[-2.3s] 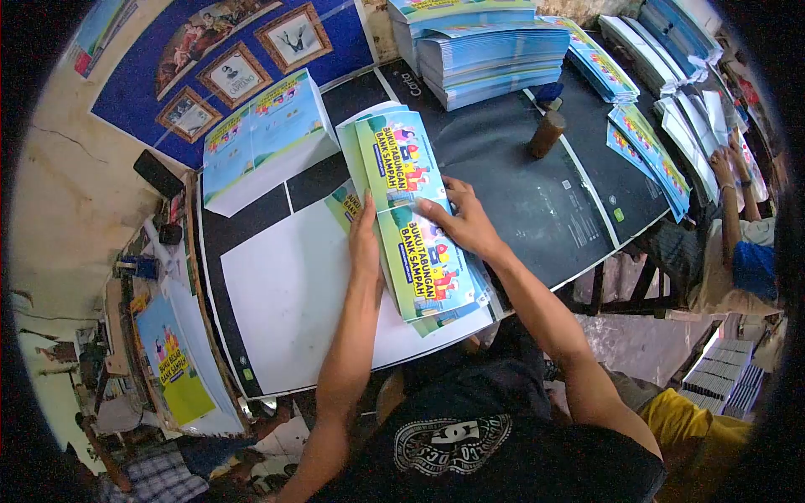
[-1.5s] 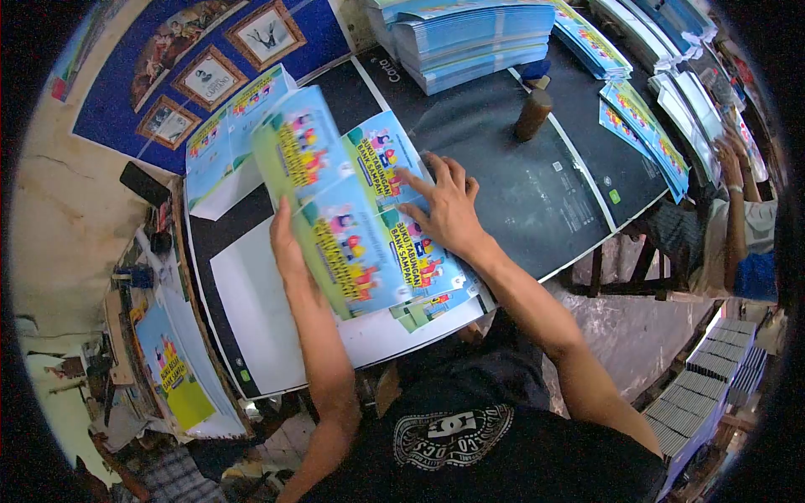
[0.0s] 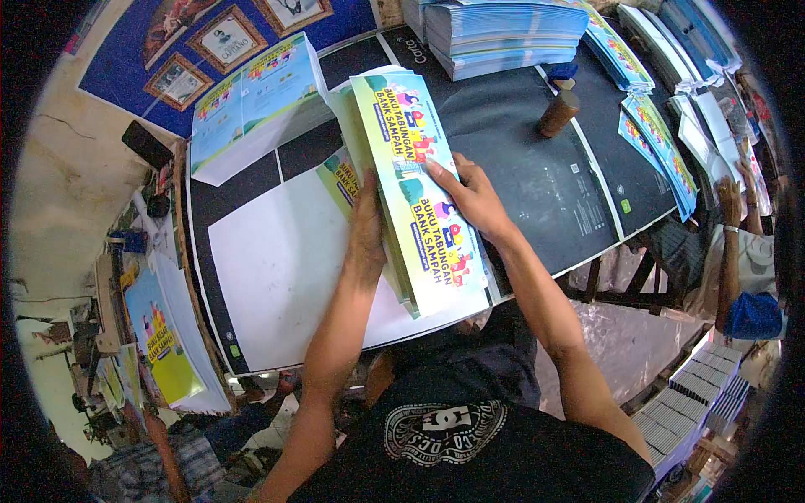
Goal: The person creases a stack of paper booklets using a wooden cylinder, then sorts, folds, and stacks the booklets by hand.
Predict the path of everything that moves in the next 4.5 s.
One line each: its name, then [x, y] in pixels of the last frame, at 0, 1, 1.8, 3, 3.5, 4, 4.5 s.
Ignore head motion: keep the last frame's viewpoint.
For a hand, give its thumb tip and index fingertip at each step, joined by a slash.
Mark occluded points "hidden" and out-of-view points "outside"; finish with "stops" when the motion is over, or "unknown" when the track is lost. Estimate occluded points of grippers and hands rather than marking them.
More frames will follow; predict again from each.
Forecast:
bundle of folded colorful booklet covers: [407, 186] [360, 183] [402, 172] [403, 171] [339, 164] [326, 172] [415, 177]
left hand: [370, 169]/[402, 163] [342, 164]/[355, 158] [363, 165]/[386, 158] [365, 165]/[390, 161] [289, 167]/[318, 151] [278, 173]/[307, 155] [369, 166]/[389, 161]
right hand: [429, 167]/[419, 180] [425, 177]/[425, 168] [423, 173]/[424, 169] [432, 166]/[426, 168] [424, 176]/[435, 143] [421, 189]/[417, 162] [430, 184]/[427, 159]

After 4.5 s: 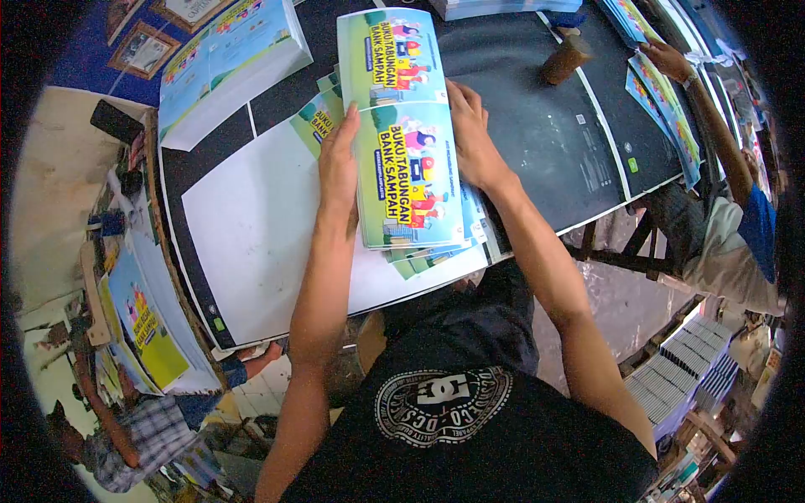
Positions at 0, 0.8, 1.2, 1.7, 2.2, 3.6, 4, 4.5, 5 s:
bundle of folded colorful booklet covers: [402, 121] [389, 121] [288, 117] [400, 119] [404, 120] [407, 120] [310, 117] [406, 128] [400, 118]
left hand: [347, 108]/[372, 104] [343, 109]/[373, 105] [236, 123]/[265, 99] [353, 108]/[378, 102] [354, 109]/[381, 109] [356, 110]/[384, 104] [255, 117]/[282, 111] [359, 115]/[375, 113] [335, 119]/[350, 111]
right hand: [420, 128]/[416, 100] [419, 113]/[416, 107] [411, 125]/[413, 85] [410, 115]/[415, 105] [413, 118]/[415, 110] [424, 111]/[420, 106] [420, 122]/[437, 70] [436, 105]/[431, 94] [432, 114]/[420, 98]

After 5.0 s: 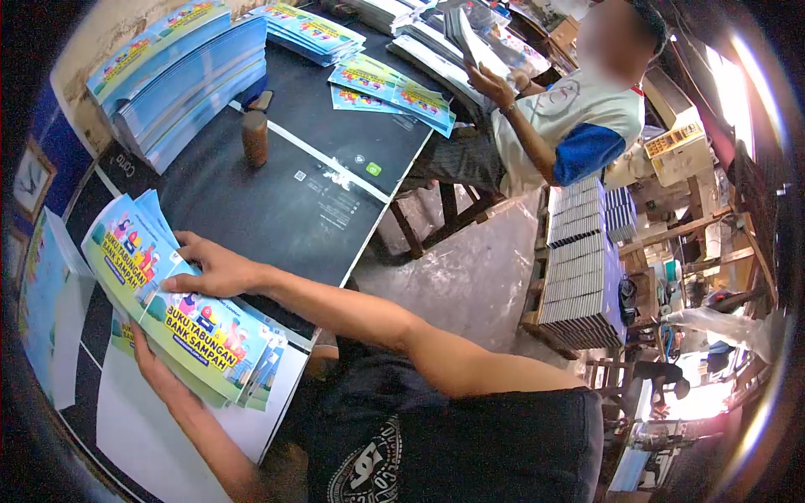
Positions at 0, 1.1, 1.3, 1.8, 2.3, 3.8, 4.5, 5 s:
bundle of folded colorful booklet covers: [163, 299] [152, 300] [112, 330] [152, 313] [127, 337] [137, 313] [157, 304] [95, 347]
left hand: [129, 331]/[138, 311] [125, 328]/[139, 305] [95, 364]/[104, 339] [121, 329]/[134, 306] [101, 350]/[113, 319] [107, 339]/[117, 316] [126, 322]/[141, 297] [81, 376]/[84, 344]
right hand: [169, 292]/[163, 276] [166, 296]/[165, 277] [170, 294]/[166, 267] [164, 298]/[174, 286] [166, 304]/[166, 285] [169, 290]/[163, 267] [169, 301]/[167, 277] [175, 302]/[156, 254]

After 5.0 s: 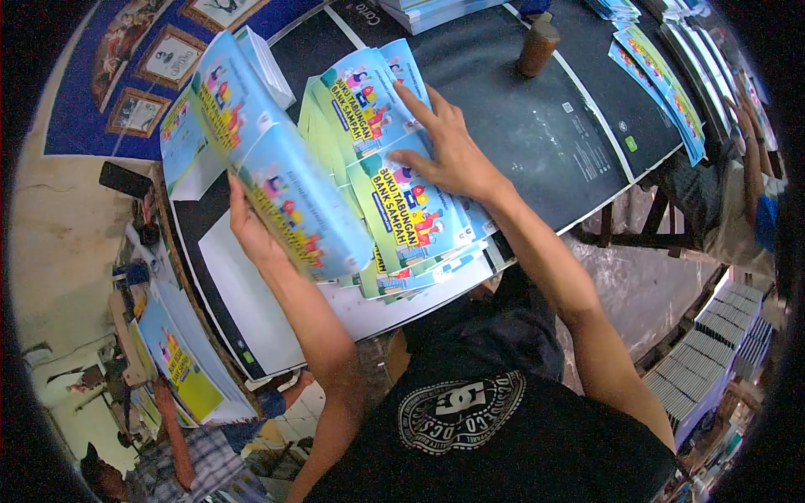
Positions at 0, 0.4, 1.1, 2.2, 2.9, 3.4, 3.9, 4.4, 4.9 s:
bundle of folded colorful booklet covers: [267, 157] [369, 147] [271, 162] [369, 154] [339, 149] [371, 153] [310, 162] [368, 150] [377, 152]
left hand: [230, 178]/[253, 150] [322, 149]/[354, 137] [233, 182]/[261, 152] [321, 153]/[351, 135] [283, 159]/[312, 141] [318, 149]/[350, 131] [264, 162]/[299, 139] [315, 151]/[343, 143] [320, 145]/[349, 133]
right hand: [396, 154]/[396, 100] [398, 137]/[400, 124] [399, 143]/[398, 102] [395, 147]/[387, 129] [399, 131]/[390, 117] [391, 155]/[389, 129] [394, 154]/[391, 124] [400, 132]/[394, 125] [393, 148]/[391, 132]

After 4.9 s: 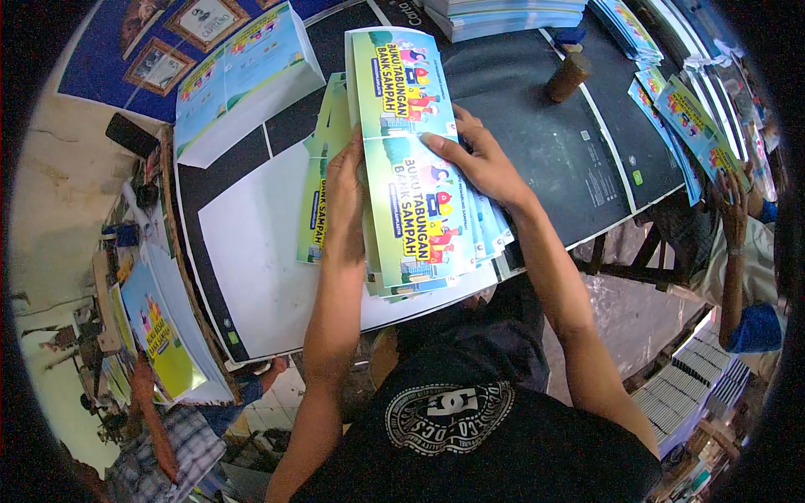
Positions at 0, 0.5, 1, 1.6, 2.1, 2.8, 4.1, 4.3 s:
bundle of folded colorful booklet covers: [410, 146] [303, 136] [402, 144] [295, 136] [396, 140] [402, 139] [394, 135] [411, 141]
left hand: [358, 128]/[385, 123] [259, 145]/[286, 123] [354, 132]/[382, 126] [246, 151]/[277, 126] [353, 131]/[379, 129] [352, 130]/[385, 118] [351, 131]/[375, 130] [368, 132]/[394, 131]
right hand: [428, 145]/[423, 130] [430, 150]/[426, 111] [420, 157]/[423, 130] [424, 166]/[419, 113] [430, 171]/[424, 125] [420, 154]/[426, 128] [440, 132]/[432, 118] [426, 145]/[429, 131]

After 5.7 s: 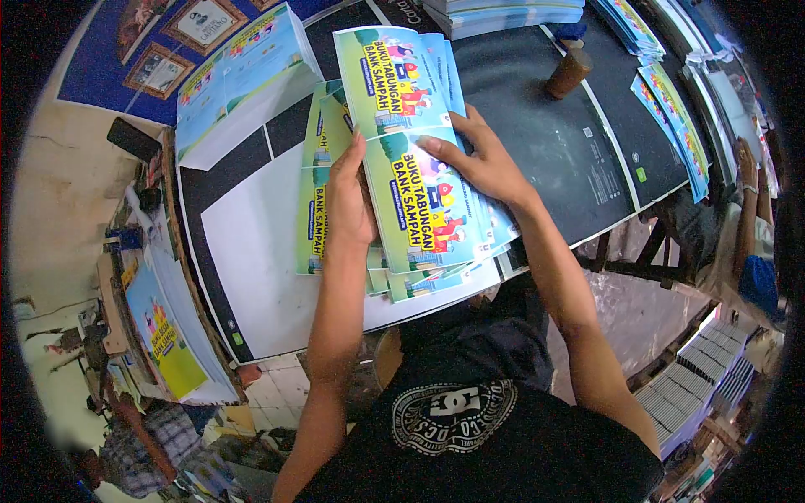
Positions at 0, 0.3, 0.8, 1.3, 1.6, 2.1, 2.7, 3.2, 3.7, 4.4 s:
bundle of folded colorful booklet covers: [405, 141] [352, 151] [369, 138] [409, 140] [407, 143] [288, 143] [409, 151] [306, 139] [413, 144] [309, 142]
left hand: [354, 132]/[383, 120] [335, 133]/[363, 124] [317, 135]/[344, 124] [358, 134]/[386, 121] [356, 135]/[384, 122] [252, 151]/[282, 129] [357, 133]/[386, 127] [261, 150]/[291, 128] [366, 137]/[387, 133] [269, 153]/[284, 132]
right hand: [424, 150]/[425, 124] [426, 153]/[432, 111] [431, 145]/[425, 112] [429, 147]/[428, 120] [430, 149]/[427, 121] [427, 154]/[439, 92] [433, 141]/[425, 125] [429, 154]/[429, 101] [429, 146]/[431, 124] [436, 155]/[450, 83]

